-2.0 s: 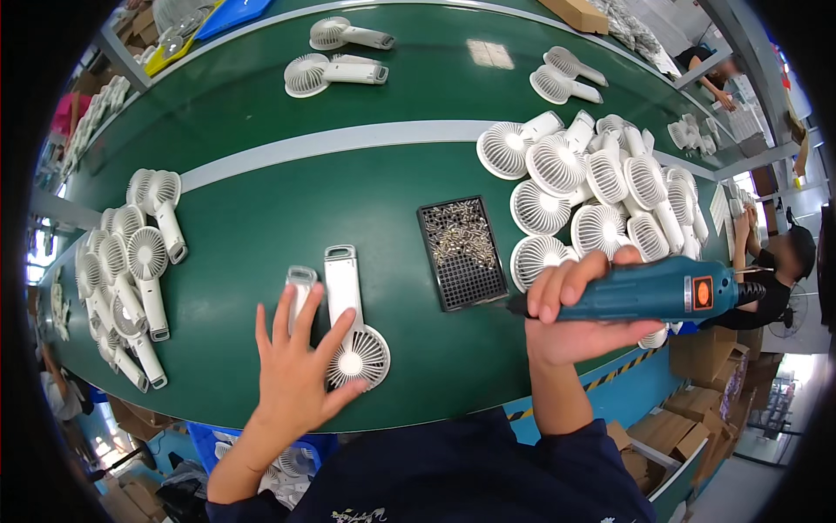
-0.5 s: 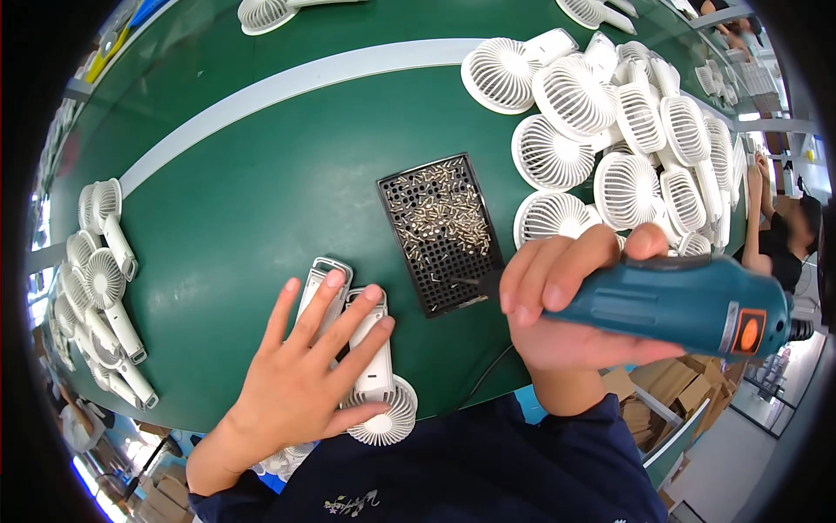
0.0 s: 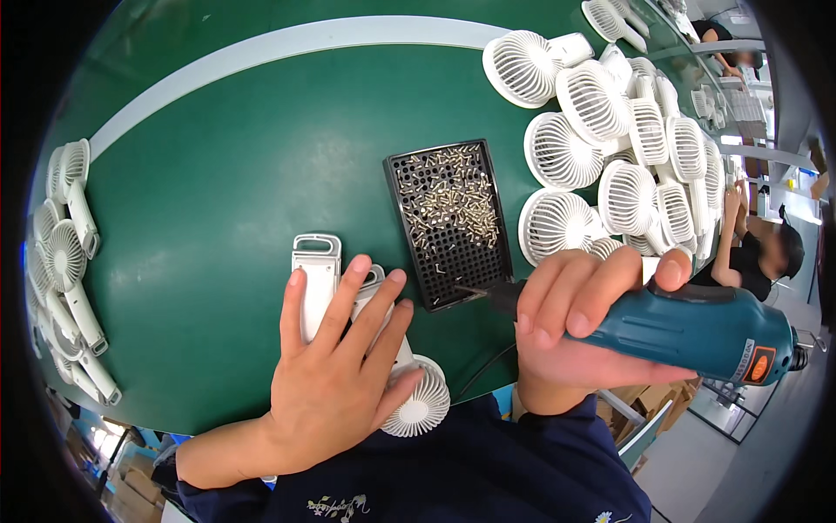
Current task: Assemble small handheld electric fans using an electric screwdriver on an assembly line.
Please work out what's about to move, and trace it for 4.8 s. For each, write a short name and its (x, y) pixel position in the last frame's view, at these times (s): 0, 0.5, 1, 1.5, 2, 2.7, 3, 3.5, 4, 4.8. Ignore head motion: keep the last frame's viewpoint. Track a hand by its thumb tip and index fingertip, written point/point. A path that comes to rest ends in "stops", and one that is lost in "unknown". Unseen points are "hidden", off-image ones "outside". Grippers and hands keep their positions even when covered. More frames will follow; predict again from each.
teal electric screwdriver: (666, 327) (665, 325) (650, 359) (619, 417) (585, 419) (634, 340) (645, 354) (558, 291) (603, 470) (592, 371)
white handheld fan: (313, 314) (319, 315) (319, 315) (319, 315) (319, 315) (319, 315) (319, 315) (319, 315) (319, 315) (324, 338)
white handheld fan: (398, 360) (397, 352) (397, 353) (395, 362) (392, 363) (398, 361) (394, 362) (428, 348) (382, 371) (382, 364)
left hand: (412, 373)/(395, 319) (409, 359)/(424, 318) (421, 354)/(421, 340) (379, 336)/(381, 265) (376, 333)/(377, 260) (378, 335)/(392, 268) (421, 344)/(424, 311) (459, 321)/(445, 316) (329, 325)/(310, 250) (370, 317)/(349, 226)
right hand: (698, 383)/(678, 268) (712, 365)/(691, 261) (708, 376)/(668, 311) (646, 481)/(647, 351) (585, 451)/(557, 318) (671, 404)/(611, 258) (717, 399)/(689, 288) (706, 320)/(641, 246) (594, 516)/(580, 375) (625, 462)/(474, 238)

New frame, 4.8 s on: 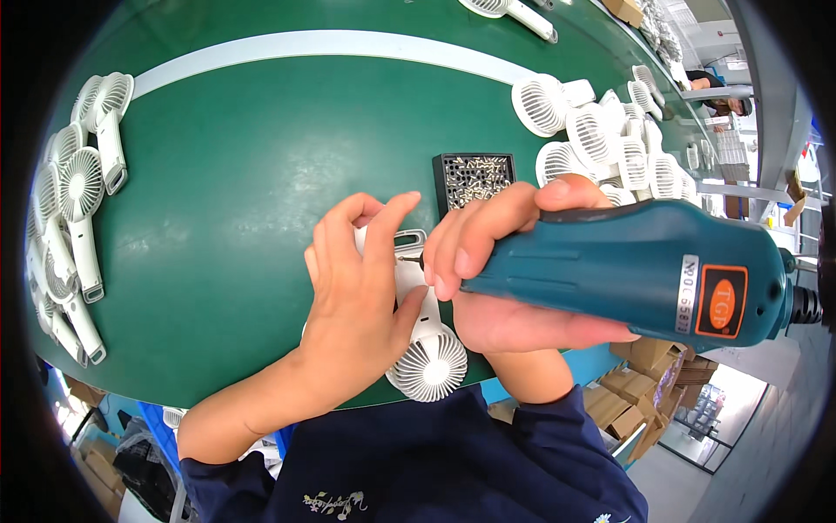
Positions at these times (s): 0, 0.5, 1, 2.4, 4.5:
teal electric screwdriver: (614, 268) (610, 256) (645, 300) (649, 303) (633, 303)
left hand: (401, 289)/(413, 196) (403, 286)/(411, 199) (408, 288)/(414, 198) (440, 318)/(436, 304) (383, 297)/(405, 262)
right hand: (641, 364)/(550, 181) (632, 363)/(536, 175) (677, 369)/(656, 214) (698, 341)/(679, 242) (690, 341)/(648, 235)

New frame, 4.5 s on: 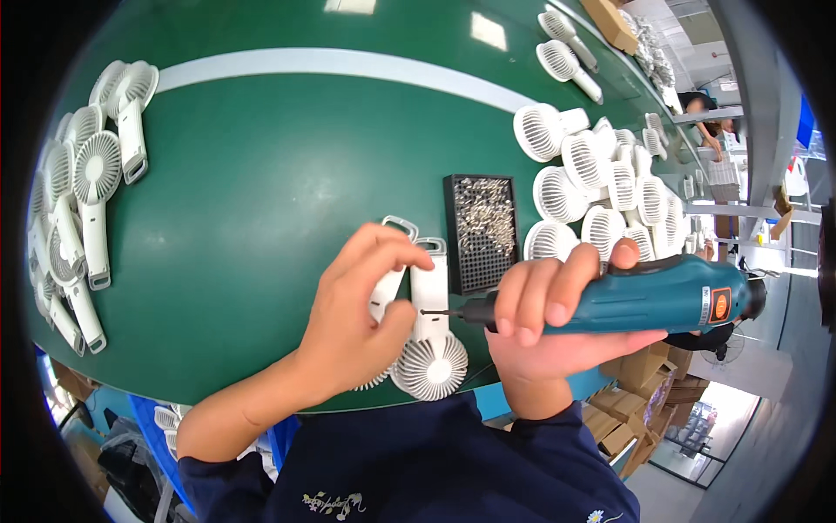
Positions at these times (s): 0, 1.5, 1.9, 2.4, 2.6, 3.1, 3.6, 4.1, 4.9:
teal electric screwdriver: (620, 301) (573, 204) (627, 249) (616, 297) (608, 290) (595, 288) (581, 276) (579, 263) (649, 261)
white handheld fan: (378, 301) (376, 302) (372, 301) (331, 219) (380, 51) outside stops
white handheld fan: (430, 324) (430, 324) (430, 324) (414, 228) (439, 65) (501, 14) stops
white handheld fan: (132, 114) (132, 114) (132, 114) (132, 114) (132, 114) (132, 114) (138, 114) (210, 90) (356, 290)
white handheld fan: hidden hidden hidden hidden hidden hidden (107, 157) (158, 102) (298, 287)
left hand: (397, 300)/(420, 268) (376, 287)/(368, 220) (385, 290)/(375, 230) (406, 311)/(429, 250) (400, 101)/(445, 64) (123, 203)/(84, 171) (117, 164)/(69, 157) (213, 107)/(178, 107) (370, 382)/(397, 319)
right hand: (673, 333)/(632, 241) (622, 281)/(488, 140) (657, 325)/(575, 168) (638, 325)/(618, 262) (624, 309)/(607, 255) (613, 307)/(588, 247) (600, 293)/(573, 241) (601, 279)/(567, 232) (670, 300)/(641, 215)

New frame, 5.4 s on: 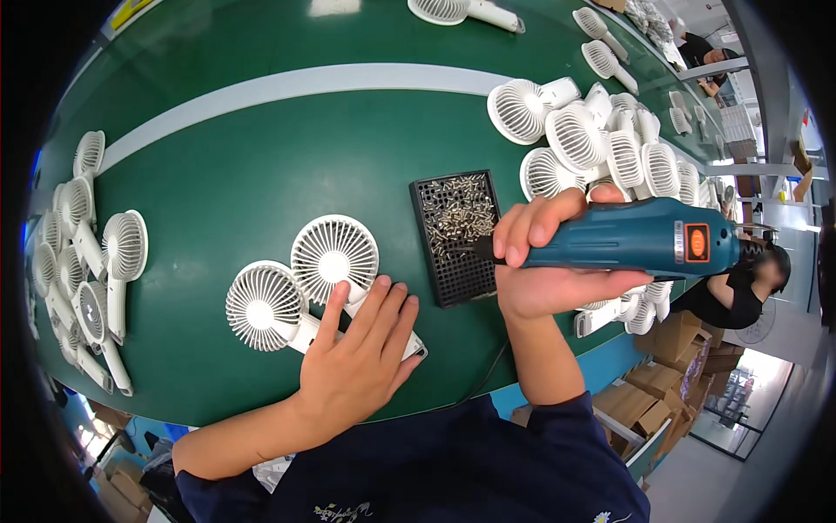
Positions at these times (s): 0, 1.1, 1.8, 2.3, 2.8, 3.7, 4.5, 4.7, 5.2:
teal electric screwdriver: (614, 238) (617, 285) (586, 366) (593, 363) (615, 354) (588, 417) (614, 399) (624, 286) (630, 304)
left hand: (409, 360)/(407, 306) (426, 334)/(429, 317) (399, 315)/(411, 301) (387, 312)/(402, 302) (421, 366)/(431, 349) (392, 344)/(433, 298) (383, 333)/(421, 287) (379, 322)/(434, 276) (411, 322)/(421, 285)
right hand: (656, 304)/(603, 182) (675, 307)/(626, 219) (612, 397)/(576, 325) (629, 391)/(593, 318) (664, 388)/(639, 295) (613, 451)/(586, 370) (647, 449)/(641, 349) (667, 347)/(636, 217) (687, 358)/(663, 225)

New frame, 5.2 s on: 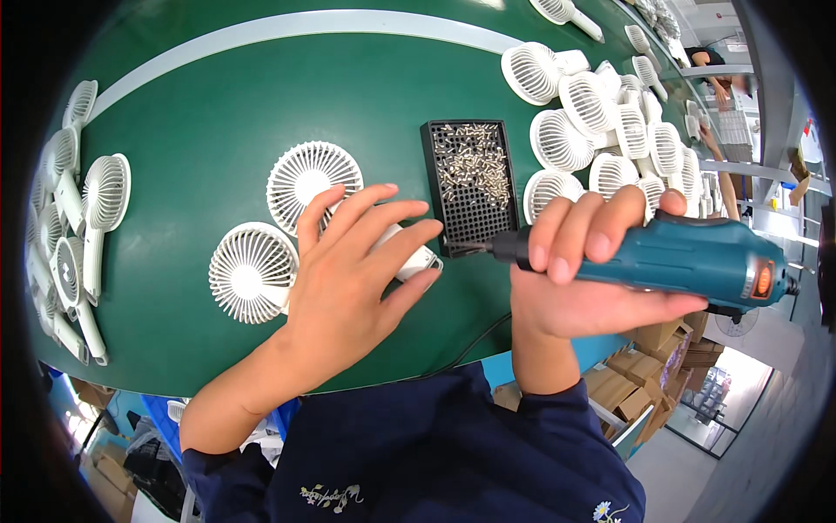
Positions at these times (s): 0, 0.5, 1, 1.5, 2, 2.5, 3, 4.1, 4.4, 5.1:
teal electric screwdriver: (653, 256) (644, 269) (641, 265) (615, 369) (583, 407) (577, 402) (652, 265) (642, 262) (640, 265) (579, 402)
white handheld fan: (350, 217) (349, 218) (352, 215) (353, 218) (349, 217) (350, 218) (346, 215) (334, 203) stops
left hand: (415, 273)/(430, 229) (417, 281)/(414, 274) (415, 282)/(417, 275) (375, 279)/(420, 213) (378, 264)/(427, 214) (383, 263)/(428, 214) (378, 256)/(423, 204) (432, 282)/(432, 259) (438, 294)/(421, 277) (366, 238)/(393, 233)
right hand: (704, 318)/(688, 176) (692, 318)/(663, 183) (690, 312)/(645, 185) (641, 420)/(614, 307) (541, 385)/(550, 333) (551, 379)/(552, 331) (681, 340)/(674, 195) (695, 308)/(667, 187) (692, 307)/(665, 195) (596, 440)/(550, 331)

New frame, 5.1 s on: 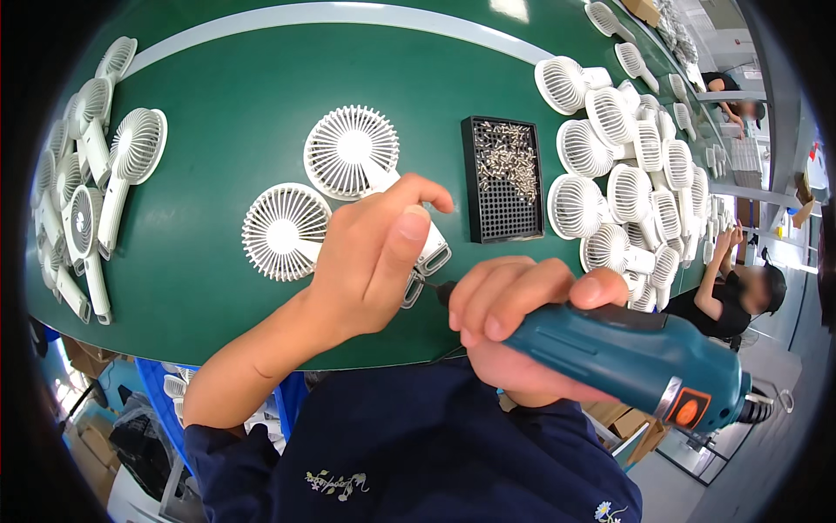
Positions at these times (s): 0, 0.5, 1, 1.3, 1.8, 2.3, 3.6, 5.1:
teal electric screwdriver: (611, 357) (585, 356) (662, 223) (641, 203) (644, 221) (662, 244) (632, 339) (611, 294)
left hand: (421, 203)/(436, 210) (415, 195)/(442, 208) (428, 205)/(439, 214) (435, 206)/(441, 219) (459, 247)/(469, 223) (470, 265)/(466, 251) (449, 232)/(465, 229) (449, 289)/(434, 238)
right hand: (624, 400)/(588, 286) (573, 397)/(536, 279) (693, 283)/(670, 159) (671, 256)/(627, 143) (677, 270)/(635, 169) (696, 277)/(659, 185) (666, 388)/(643, 274) (636, 319)/(608, 259)

